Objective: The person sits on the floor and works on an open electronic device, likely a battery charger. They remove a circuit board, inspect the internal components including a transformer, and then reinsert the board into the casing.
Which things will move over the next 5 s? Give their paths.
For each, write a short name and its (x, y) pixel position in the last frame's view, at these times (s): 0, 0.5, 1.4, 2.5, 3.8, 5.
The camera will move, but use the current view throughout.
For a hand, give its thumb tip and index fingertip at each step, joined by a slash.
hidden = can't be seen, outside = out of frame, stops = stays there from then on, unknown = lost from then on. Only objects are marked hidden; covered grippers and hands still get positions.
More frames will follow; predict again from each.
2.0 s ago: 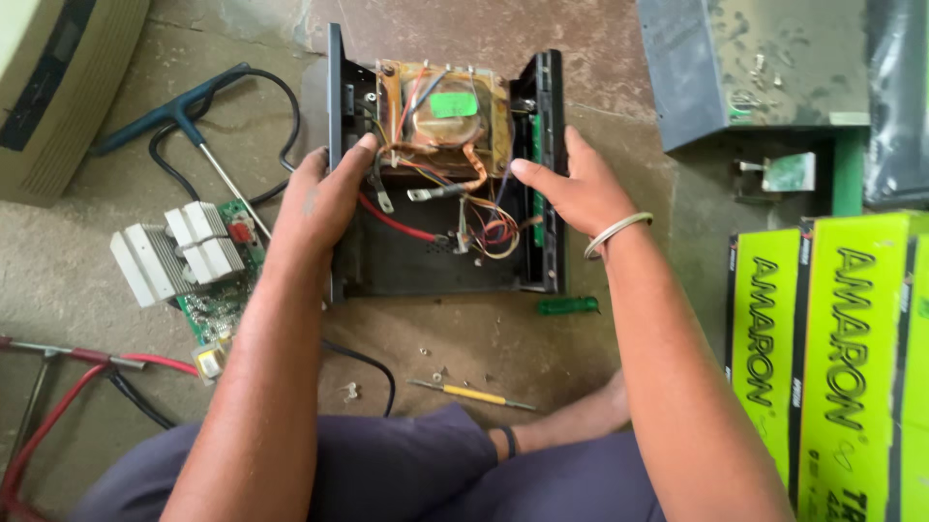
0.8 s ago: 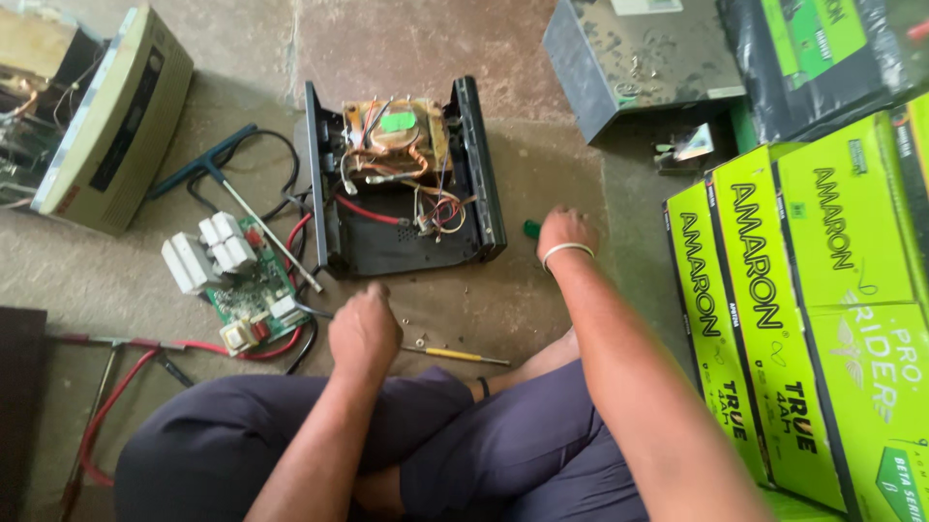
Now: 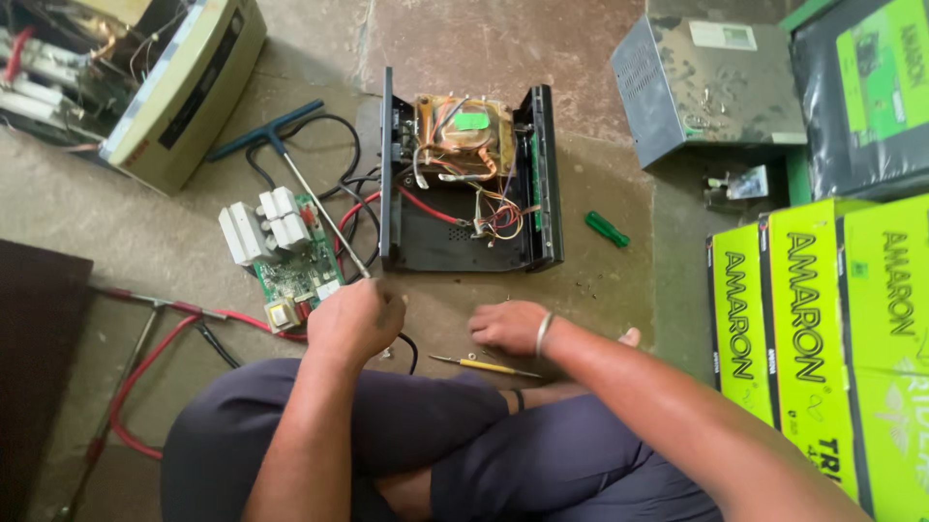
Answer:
green circuit board with heat sinks: (285, 254) (285, 254) (285, 254) (297, 266) (521, 245) (481, 263)
left hand: (397, 302)/(388, 310) (410, 287)/(396, 293) (414, 282)/(398, 290) (307, 233)/(217, 232) (287, 169)/(334, 169) (414, 225)/(419, 214)
right hand: (491, 341)/(489, 337) (463, 318)/(446, 294) (543, 323)/(533, 317) (526, 300)/(522, 268) (599, 256)/(572, 255) (617, 238)/(622, 221)

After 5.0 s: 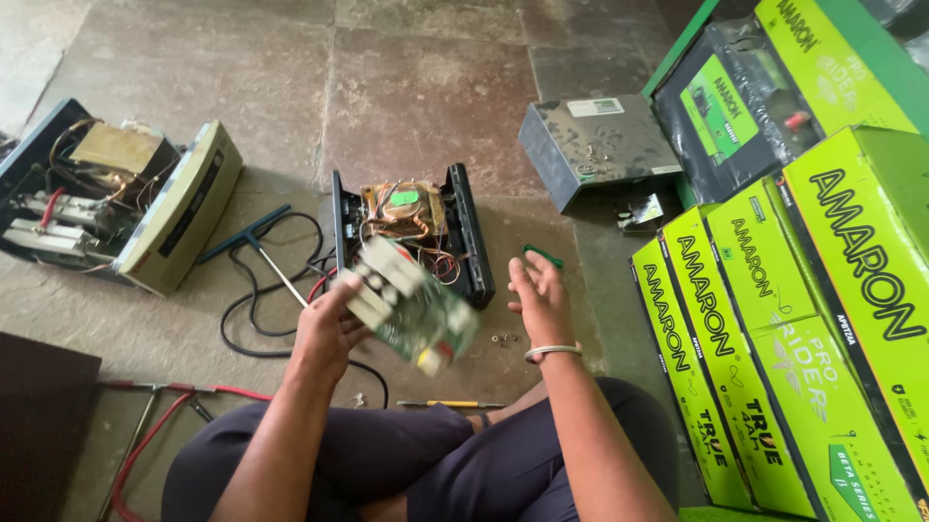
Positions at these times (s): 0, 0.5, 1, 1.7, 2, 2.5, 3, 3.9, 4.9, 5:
green circuit board with heat sinks: (409, 304) (450, 266) (518, 282) (432, 384) (431, 379) (426, 352) (426, 353) (428, 345) (423, 322) (422, 319)
left hand: (350, 285)/(360, 279) (414, 314)/(416, 288) (418, 296)/(415, 291) (442, 257)/(452, 265) (443, 249)/(448, 269) (444, 237)/(454, 256) (456, 244)/(449, 266) (454, 237)/(445, 270) (380, 246)/(368, 237) (350, 257)/(338, 249)
right hand: (510, 264)/(522, 253) (495, 272)/(481, 260) (549, 272)/(539, 259) (441, 352)/(436, 353) (446, 345)/(444, 341) (451, 337)/(453, 335) (451, 333)/(449, 328) (449, 320)/(450, 328) (457, 316)/(453, 311) (455, 316)/(451, 312)

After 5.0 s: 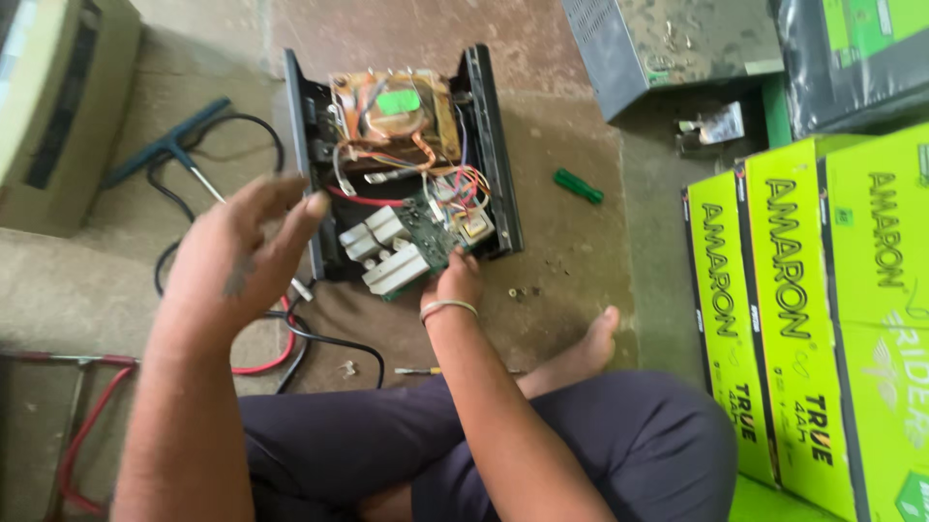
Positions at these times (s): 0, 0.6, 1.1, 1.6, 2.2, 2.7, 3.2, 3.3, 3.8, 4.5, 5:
green circuit board with heat sinks: (415, 242) (412, 239) (409, 235) (400, 236) (415, 233) (406, 227) (403, 234) (401, 232) (402, 227) (405, 223) (393, 233)
left hand: (315, 207)/(294, 185) (326, 217)/(326, 201) (320, 209)/(322, 200) (280, 168)/(274, 154) (284, 186)/(293, 175) (322, 209)/(321, 188) (320, 199)/(320, 189) (321, 204)/(321, 191) (330, 206)/(314, 194) (324, 193)/(321, 189) (320, 193)/(308, 194)
right hand: (458, 245)/(453, 239) (443, 252)/(440, 245) (440, 253)/(442, 245) (436, 254)/(439, 240) (446, 256)/(446, 245) (407, 248)/(434, 238) (382, 288)/(413, 290) (385, 285)/(423, 254) (341, 294)/(399, 189) (362, 292)/(374, 192) (347, 289)/(377, 190)

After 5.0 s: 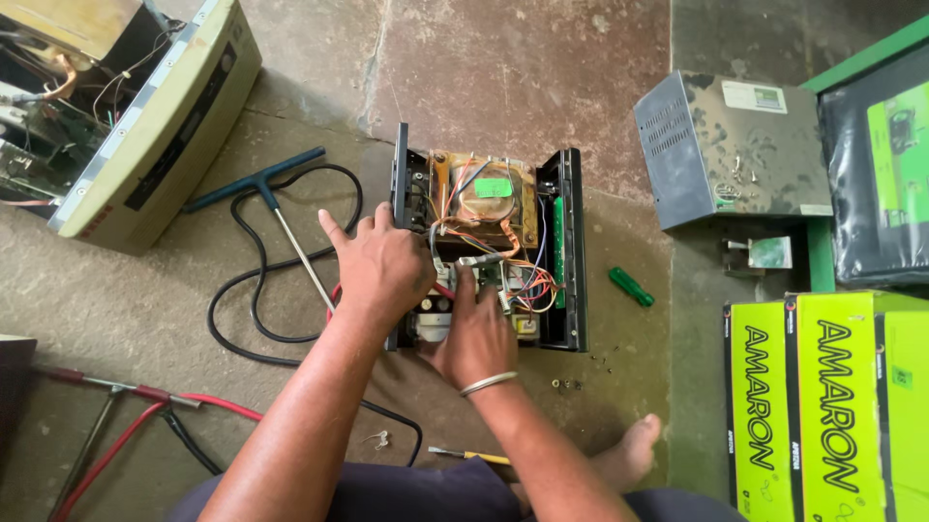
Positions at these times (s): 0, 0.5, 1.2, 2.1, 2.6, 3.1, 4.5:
open black metal casing with transformer: (486, 246) (486, 246) (486, 246) (494, 303) (496, 292) stops
green circuit board with heat sinks: (476, 304) (483, 299) (470, 302) (488, 363) (489, 353) stops
thick red cable: (232, 406) (232, 406) (232, 406) (232, 406) (314, 363) (378, 330) (385, 341)
black power cord: (263, 270) (263, 270) (263, 270) (263, 270) (263, 270) (263, 270) (266, 301)
left hand: (419, 256)/(405, 254) (419, 269)/(405, 262) (417, 245)/(415, 227) (416, 325)/(382, 272) (418, 292)/(392, 285) (351, 276)/(348, 282) (357, 315)/(356, 315)
right hand: (421, 348)/(470, 262) (422, 341)/(461, 263) (424, 332)/(441, 263) (454, 403)/(447, 326) (466, 392)/(444, 319) (453, 378)/(468, 341) (465, 331)/(458, 325)

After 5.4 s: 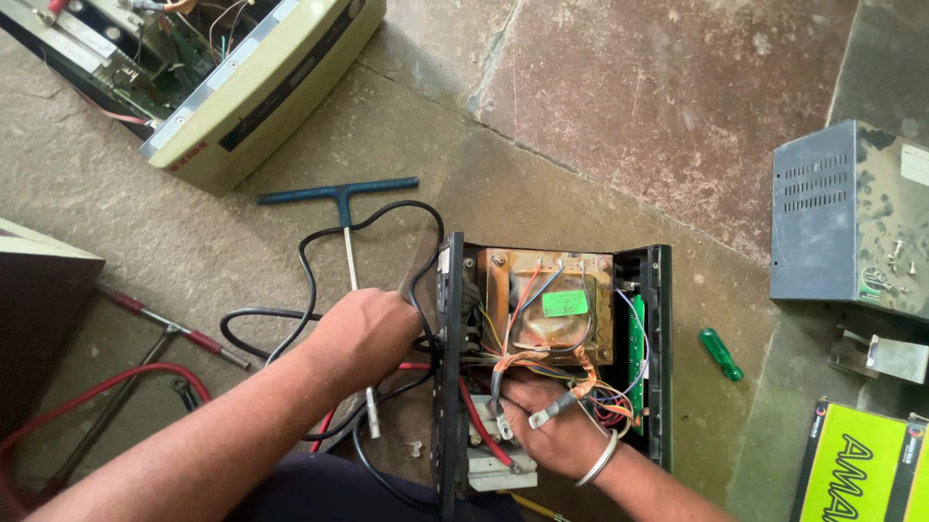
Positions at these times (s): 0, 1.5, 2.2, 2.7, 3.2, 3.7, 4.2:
open black metal casing with transformer: (552, 365) (530, 404) (542, 354) (540, 375) stops
green circuit board with heat sinks: (520, 438) (542, 451) stops
thick red cable: (412, 367) (404, 380) (412, 371) (416, 385) (411, 395) (410, 396) (415, 384)
black power cord: (309, 315) (297, 314) (291, 318) (296, 331) (295, 342) (297, 343) (296, 331)
left hand: (396, 340)/(393, 344) (398, 346)/(388, 342) (409, 346)/(396, 338) (398, 348)/(385, 347) (395, 359)/(386, 357) (396, 357)/(387, 353) (399, 350)/(387, 346)
right hand: (498, 410)/(505, 403) (606, 515)/(659, 430) (622, 445)/(689, 380) (597, 448)/(617, 460) (583, 437)/(618, 408) (587, 442)/(598, 451) (601, 472)/(621, 468)

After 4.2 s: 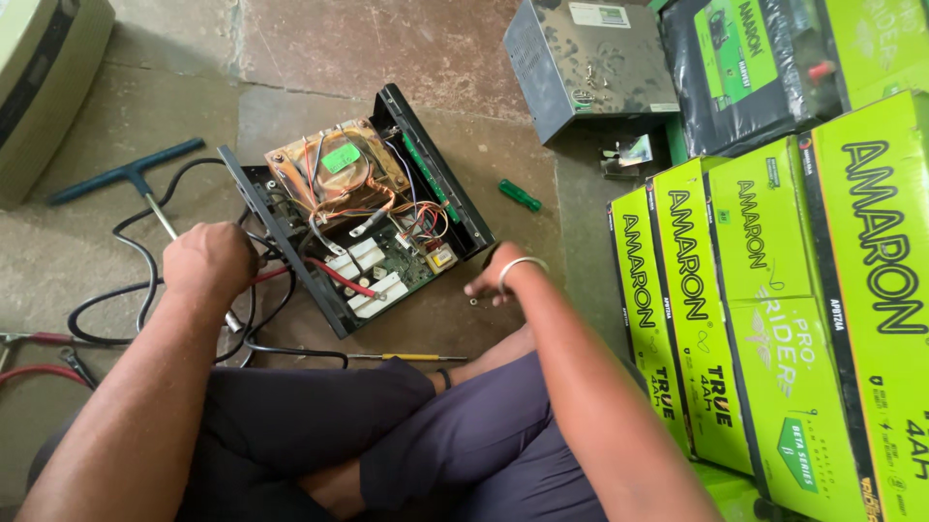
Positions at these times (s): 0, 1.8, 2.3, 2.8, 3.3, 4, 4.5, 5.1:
open black metal casing with transformer: (357, 212) hidden (352, 189) (360, 182) (357, 180) stops
thick red cable: (270, 274) hidden (241, 309) (265, 285) (277, 273) stops
black power cord: (151, 283) hidden (260, 326) (159, 298) (147, 249) (151, 264) (147, 257) (150, 255)

